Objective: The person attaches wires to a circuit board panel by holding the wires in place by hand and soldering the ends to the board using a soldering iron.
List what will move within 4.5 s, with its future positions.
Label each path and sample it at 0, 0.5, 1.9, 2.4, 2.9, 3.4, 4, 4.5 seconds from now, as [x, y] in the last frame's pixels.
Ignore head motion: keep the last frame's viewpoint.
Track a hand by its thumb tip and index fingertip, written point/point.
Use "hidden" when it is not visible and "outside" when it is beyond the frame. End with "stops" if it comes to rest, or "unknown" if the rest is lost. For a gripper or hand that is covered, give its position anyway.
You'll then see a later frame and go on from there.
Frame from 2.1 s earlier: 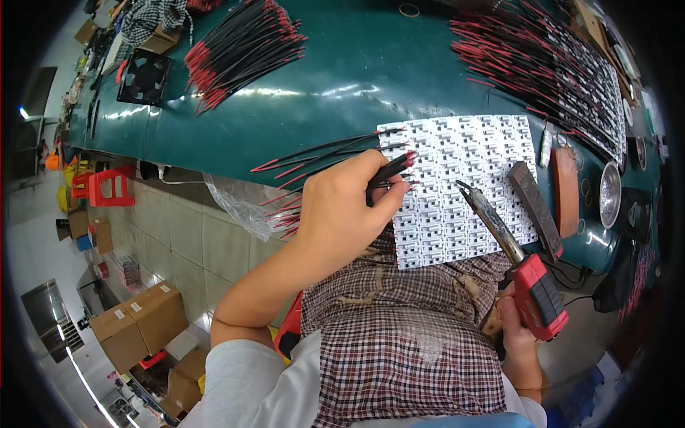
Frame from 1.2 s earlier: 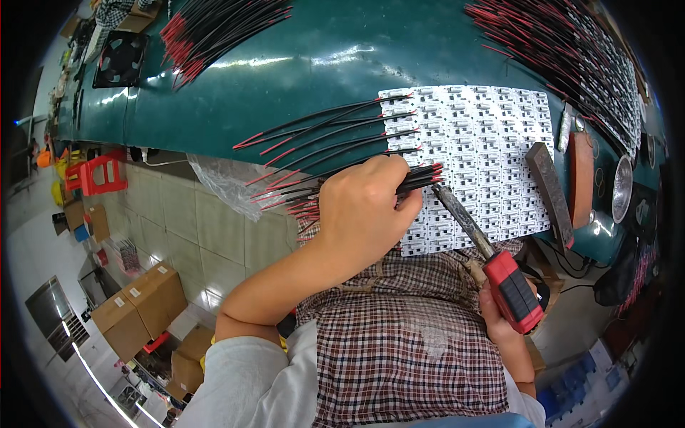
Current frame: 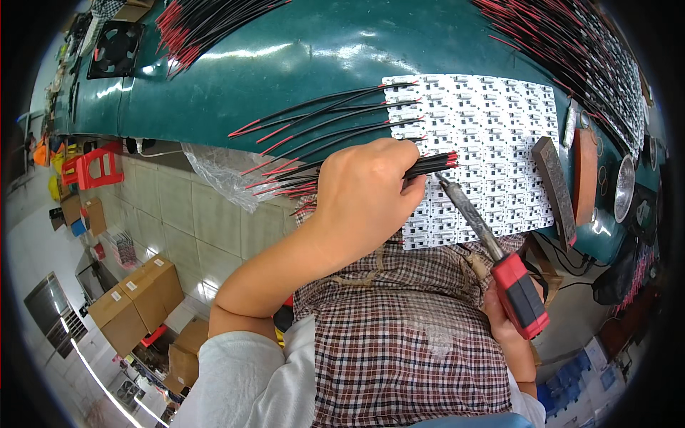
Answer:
red and black soldering iron: [506, 269] [517, 270] [502, 275] [504, 279] [512, 283] [517, 278] [509, 291] [500, 284]
bunch of black wires with red tips: [369, 178] [366, 170] [372, 203] [371, 197] [372, 194] [367, 185] [370, 223] [372, 216]
left hand: [416, 176]/[405, 170] [421, 162]/[405, 154] [420, 196]/[405, 199] [418, 194]/[408, 191] [417, 194]/[410, 189] [415, 179]/[411, 173] [412, 218]/[410, 208] [417, 212]/[410, 209]
right hand: [486, 292]/[492, 277] [489, 294]/[495, 283] [482, 300]/[489, 289] [482, 304]/[489, 291] [487, 305]/[495, 294] [487, 306]/[496, 292] [487, 313]/[496, 297] [481, 310]/[488, 298]

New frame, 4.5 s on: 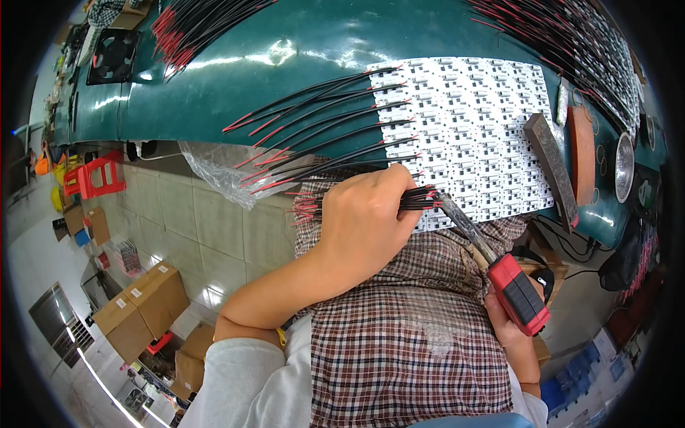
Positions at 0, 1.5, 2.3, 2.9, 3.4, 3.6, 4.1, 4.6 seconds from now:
red and black soldering iron: [503, 270] [515, 275] [511, 287] [498, 282] [502, 284] [502, 285] [509, 286] [514, 283]
bunch of black wires with red tips: [366, 203] [360, 190] [361, 220] [364, 218] [367, 215] [364, 210] [366, 208] [357, 206]
left hand: [412, 198]/[404, 195] [413, 181]/[404, 176] [400, 213]/[399, 203] [411, 211]/[403, 206] [413, 210]/[405, 205] [413, 206]/[406, 200] [414, 205]/[406, 198] [405, 191]/[402, 187]
right hand: [484, 298]/[491, 285] [487, 304]/[495, 289] [486, 311]/[497, 295] [480, 308]/[489, 295] [482, 308]/[491, 295] [483, 307]/[491, 296] [487, 307]/[496, 298] [490, 307]/[497, 296]

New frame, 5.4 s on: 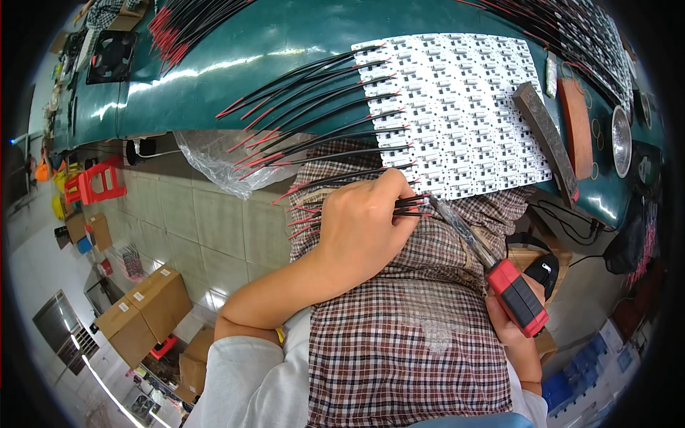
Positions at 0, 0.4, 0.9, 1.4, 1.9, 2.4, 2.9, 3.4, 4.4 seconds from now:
red and black soldering iron: [502, 275] [500, 274] [501, 277] [515, 277] [517, 271] [501, 274] [510, 270] [529, 251] [523, 155]
bunch of black wires with red tips: [360, 213] [361, 212] [359, 208] [361, 209] [356, 199] [361, 213] [363, 207] [355, 182] [346, 83]
left hand: [410, 203]/[398, 199] [409, 204]/[400, 201] [404, 201]/[403, 197] [407, 203]/[403, 199] [410, 203]/[404, 187] [407, 205]/[404, 200] [408, 199]/[403, 195] [404, 170]/[397, 180] [400, 68]/[386, 63]
right hand: [485, 298]/[492, 288] [483, 300]/[493, 287] [485, 300]/[495, 290] [494, 299]/[502, 287] [495, 295]/[504, 279] [485, 297]/[496, 285] [492, 293]/[502, 281] [500, 282]/[507, 269] [504, 200]/[507, 180]

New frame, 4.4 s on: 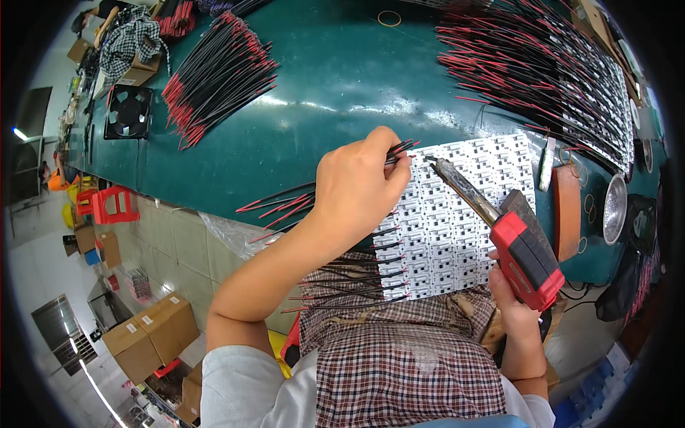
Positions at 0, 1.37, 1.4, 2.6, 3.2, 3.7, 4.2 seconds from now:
red and black soldering iron: [508, 233] [507, 243] [507, 243] [529, 252] [512, 261] [501, 258] [510, 262]
bunch of black wires with red tips: [353, 174] [352, 173] [351, 174] [349, 166] [358, 202] stops
left hand: [402, 160]/[389, 155] [405, 168]/[398, 161] [405, 168]/[398, 161] [398, 137]/[388, 131] [415, 188]/[402, 181] stops
right hand: [487, 274]/[492, 256] [485, 284]/[489, 274] [484, 284]/[488, 274] [503, 283]/[509, 273] [485, 299]/[491, 284] [479, 293]/[485, 277] [485, 298]/[491, 285]

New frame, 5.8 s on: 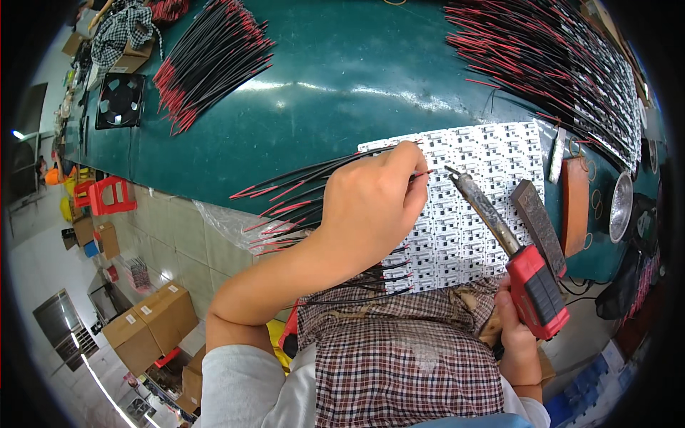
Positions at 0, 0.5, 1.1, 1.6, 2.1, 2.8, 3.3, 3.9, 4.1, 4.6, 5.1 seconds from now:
red and black soldering iron: [523, 264] [506, 261] [509, 262] [512, 258] [527, 260] [509, 268] [508, 264] [508, 261] [514, 263] [534, 254] [538, 244]
bunch of black wires with red tips: [359, 193] [358, 195] [356, 182] [356, 178] [355, 184] [359, 197] [359, 195] [358, 188] [357, 187] hidden hidden
left hand: [419, 175]/[415, 175] [414, 180]/[411, 180] [413, 175]/[411, 173] [413, 171]/[410, 169] [409, 176]/[405, 165] [415, 183]/[410, 183] [415, 178]/[410, 182] [415, 174]/[413, 173] [414, 174]/[412, 172] [364, 141]/[366, 126] [236, 82]/[234, 61]
right hand: [494, 296]/[503, 280] [484, 294]/[492, 277] [487, 292]/[494, 277] [487, 291]/[493, 277] [494, 295]/[502, 283] [488, 299]/[495, 277] [485, 293]/[491, 274] [489, 289]/[494, 269] [492, 292]/[497, 273] [506, 284]/[511, 279] [516, 273]/[520, 268]

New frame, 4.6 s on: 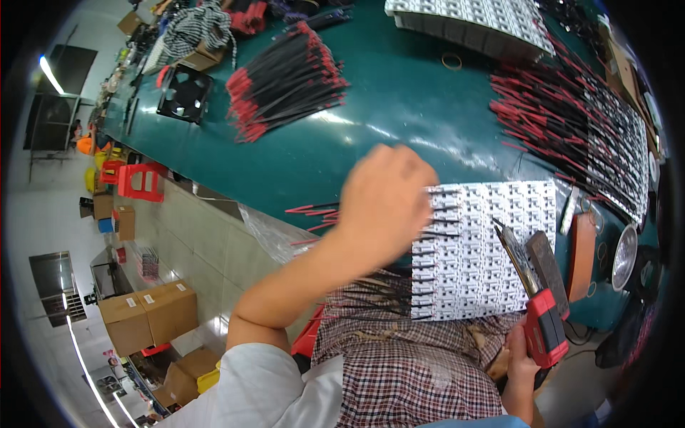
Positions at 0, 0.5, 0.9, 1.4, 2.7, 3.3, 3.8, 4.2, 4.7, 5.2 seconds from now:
red and black soldering iron: [538, 305] [542, 295] [547, 287] [550, 280] [516, 321] stops
bunch of black wires with red tips: hidden [299, 110] [296, 100] [277, 109] [406, 246] [407, 250] [407, 243] [409, 243] stops
left hand: [414, 194]/[419, 182] [302, 116]/[304, 96] [306, 100]/[300, 87] [263, 69]/[271, 59] [445, 248]/[440, 238] [446, 250]/[440, 242] [449, 244]/[443, 235] [451, 244]/[440, 238] [451, 245]/[440, 238] [448, 249]/[440, 241]
right hand: [511, 330]/[515, 326] [521, 320]/[525, 316] [522, 313]/[531, 307] [532, 305]/[536, 301] [490, 345]/[499, 329] stops

